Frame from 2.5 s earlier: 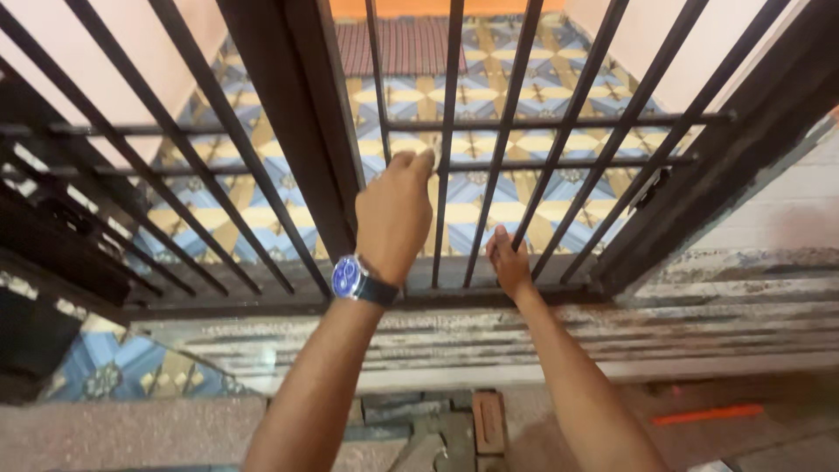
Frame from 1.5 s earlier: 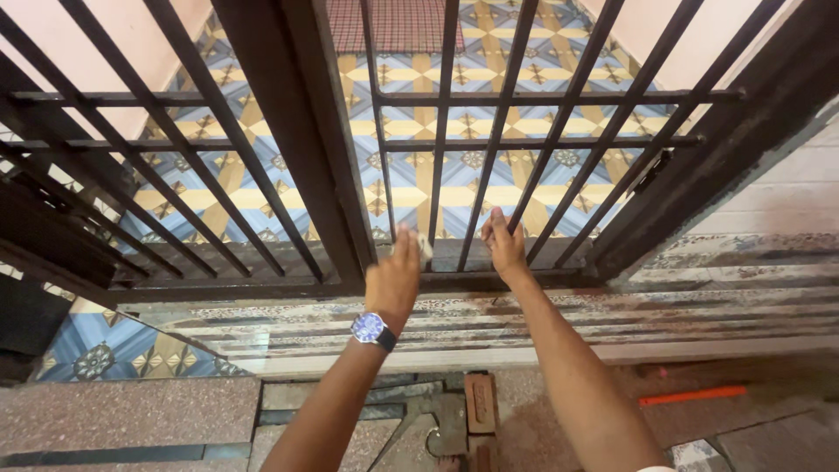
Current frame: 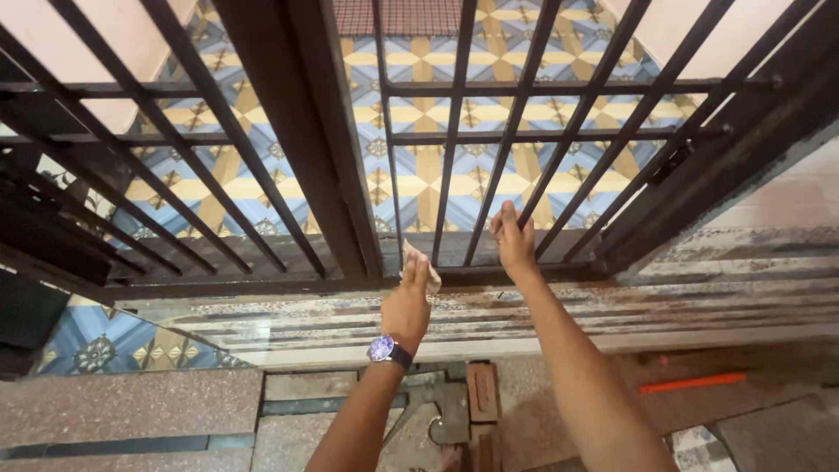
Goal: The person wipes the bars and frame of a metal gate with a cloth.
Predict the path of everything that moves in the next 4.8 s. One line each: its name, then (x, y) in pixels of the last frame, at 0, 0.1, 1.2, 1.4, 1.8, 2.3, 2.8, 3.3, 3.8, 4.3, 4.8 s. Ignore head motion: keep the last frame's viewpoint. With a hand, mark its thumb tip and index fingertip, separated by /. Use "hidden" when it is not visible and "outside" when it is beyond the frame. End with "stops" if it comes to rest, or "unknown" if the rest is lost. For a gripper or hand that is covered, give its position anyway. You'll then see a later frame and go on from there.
small off-white cloth: (422, 264) (421, 262) (423, 292) (440, 282) (421, 275) (421, 281) (355, 362) (368, 370) (453, 285) (419, 283) (416, 278)
left hand: (416, 293)/(422, 257) (417, 287)/(424, 254) (419, 313)/(427, 287) (433, 313)/(443, 292) (410, 292)/(415, 270) (411, 302)/(417, 275) (347, 364)/(349, 371) (360, 374)/(367, 368) (366, 384)/(370, 382) (338, 384)/(345, 382) (376, 284)/(382, 254)
right hand: (510, 202)/(496, 229) (509, 203)/(495, 229) (508, 204)/(496, 232) (508, 204)/(496, 231) (507, 206)/(494, 231) (513, 206)/(498, 229) (522, 202)/(506, 224) (394, 352)/(380, 351) (449, 302)/(456, 288) (415, 281)/(416, 276) (412, 280)/(412, 270)

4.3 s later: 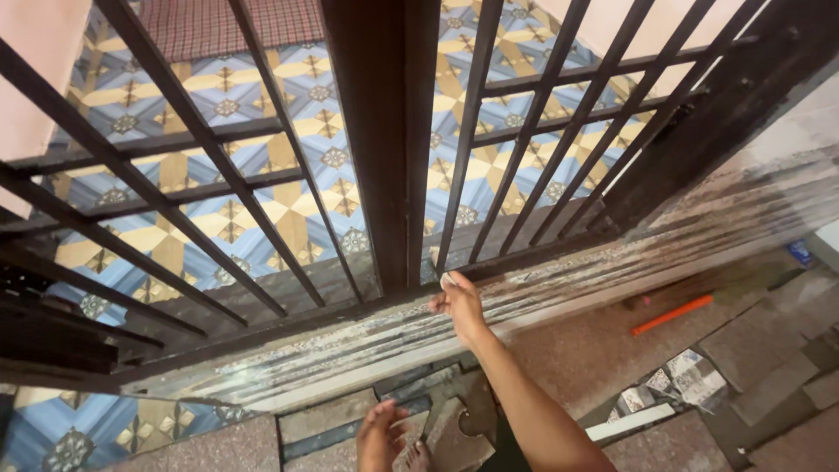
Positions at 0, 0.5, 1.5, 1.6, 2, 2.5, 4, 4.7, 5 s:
small off-white cloth: (446, 281) (445, 277) (447, 256) (449, 251) (451, 247) (452, 244) (463, 207) (470, 181) (473, 175)
left hand: (388, 401)/(392, 398) (440, 290)/(429, 259) (432, 243)/(443, 222) (435, 245)/(439, 218) (430, 239)/(444, 220) (424, 249)/(436, 221) (465, 244)/(460, 237) (464, 242)/(461, 233) (458, 237)/(453, 221)
right hand: (444, 280)/(439, 275) (444, 280)/(438, 270) (450, 266)/(444, 245) (458, 270)/(449, 250) (454, 267)/(447, 247) (457, 270)/(452, 245) (462, 226)/(459, 195) (468, 208)/(467, 173) (474, 189)/(466, 166)

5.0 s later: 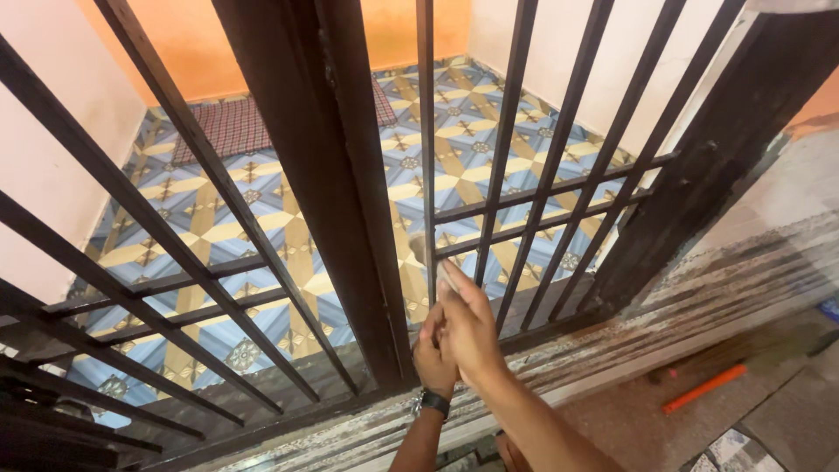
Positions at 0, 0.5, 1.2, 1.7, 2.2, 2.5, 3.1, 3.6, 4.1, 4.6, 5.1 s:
small off-white cloth: (444, 273) (467, 238) (454, 240) (455, 244) (494, 265) (469, 200) (466, 202) (457, 201) (450, 242) (432, 194) (444, 204)
left hand: (444, 326)/(439, 309) (442, 325)/(440, 336) (443, 326)/(442, 337) (443, 326)/(441, 338) (442, 324)/(440, 338) (443, 324)/(440, 339) (443, 327)/(441, 342) (440, 324)/(437, 340) (440, 326)/(435, 343) (443, 332)/(439, 326) (448, 330)/(443, 321)
right hand: (445, 287)/(439, 263) (477, 269)/(454, 233) (462, 289)/(443, 238) (452, 300)/(444, 250) (507, 319)/(518, 285) (468, 245)/(447, 202) (467, 256)/(442, 202) (452, 250)/(439, 207) (455, 286)/(443, 245) (424, 235)/(437, 188) (424, 238)/(421, 197)

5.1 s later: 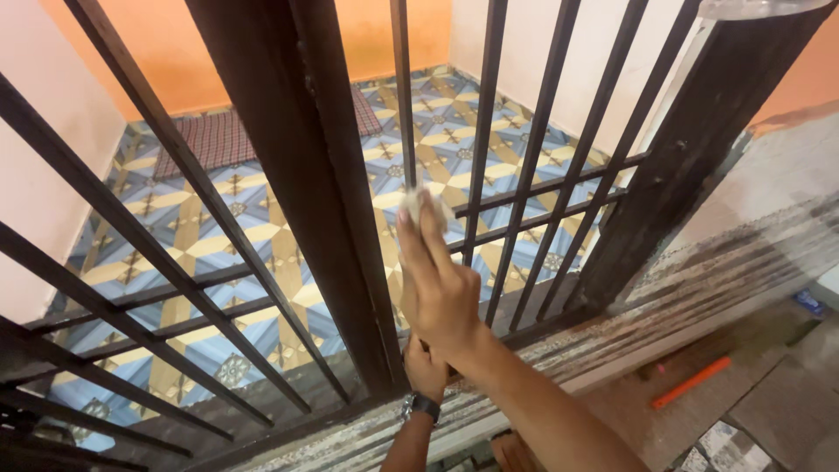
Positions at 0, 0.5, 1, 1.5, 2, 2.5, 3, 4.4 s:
small off-white cloth: (426, 207) (424, 234) (424, 255) (414, 283) (418, 303) (414, 324) (415, 333) (419, 363)
left hand: (436, 334)/(431, 326) (444, 337)/(435, 321) (450, 338)/(428, 312) (444, 350)/(424, 324) (438, 346)/(420, 316) (389, 347)/(414, 323) (383, 351)/(409, 323) (383, 389)/(402, 376)
right hand: (408, 241)/(403, 201) (414, 272)/(408, 237) (413, 295)/(410, 257) (410, 327)/(405, 290) (410, 333)/(404, 299) (407, 350)/(401, 318) (410, 356)/(402, 327) (418, 391)/(406, 364)

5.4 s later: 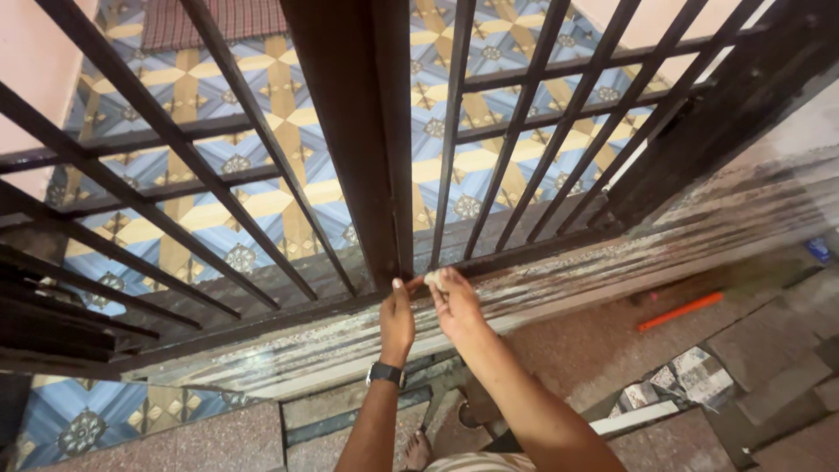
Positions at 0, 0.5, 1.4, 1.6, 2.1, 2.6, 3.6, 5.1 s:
small off-white cloth: (437, 278) (438, 277) (432, 285) (433, 290) (422, 282) (420, 258) (424, 245) (427, 222)
left hand: (399, 282)/(420, 281) (400, 281)/(420, 280) (423, 287)/(421, 286) (429, 288)/(426, 287) (423, 293)/(410, 279) (426, 268)/(416, 255) (437, 261)/(421, 239) (440, 235)/(423, 214)
right hand: (445, 273)/(447, 267) (440, 279)/(447, 274) (456, 293)/(455, 291) (462, 290)/(464, 285) (478, 272)/(488, 255) (489, 211)/(446, 227) (474, 207)/(454, 243) (475, 211)/(446, 235)

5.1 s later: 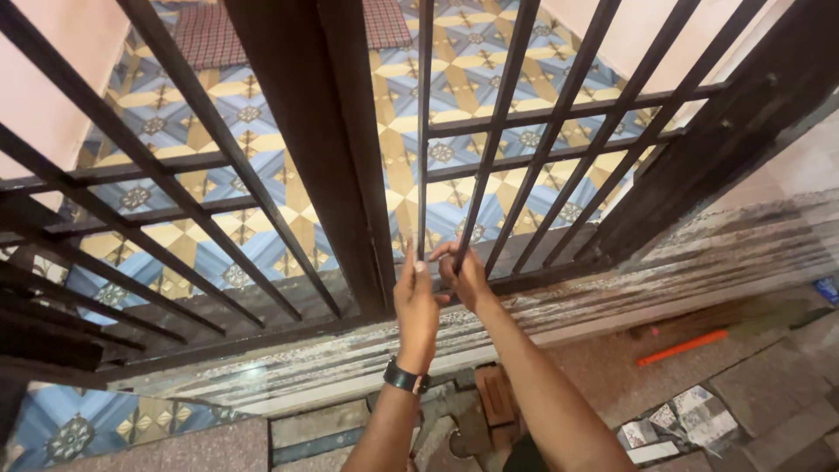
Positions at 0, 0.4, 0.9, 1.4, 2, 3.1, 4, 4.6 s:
small off-white cloth: (413, 253) (416, 242) (419, 238) (417, 231) (417, 213) (415, 198) (427, 187) (431, 163)
left hand: (425, 267)/(410, 244) (428, 259)/(410, 232) (428, 253)/(411, 227) (430, 252)/(408, 220) (429, 245)/(412, 211) (425, 217)/(405, 182) (438, 213)/(412, 172) (436, 195)/(413, 147)
right hand: (464, 241)/(436, 264) (460, 239)/(436, 261) (464, 235)/(438, 262) (462, 238)/(438, 262) (464, 233)/(441, 260) (453, 243)/(444, 258) (462, 237)/(438, 238) (447, 238)/(423, 237)

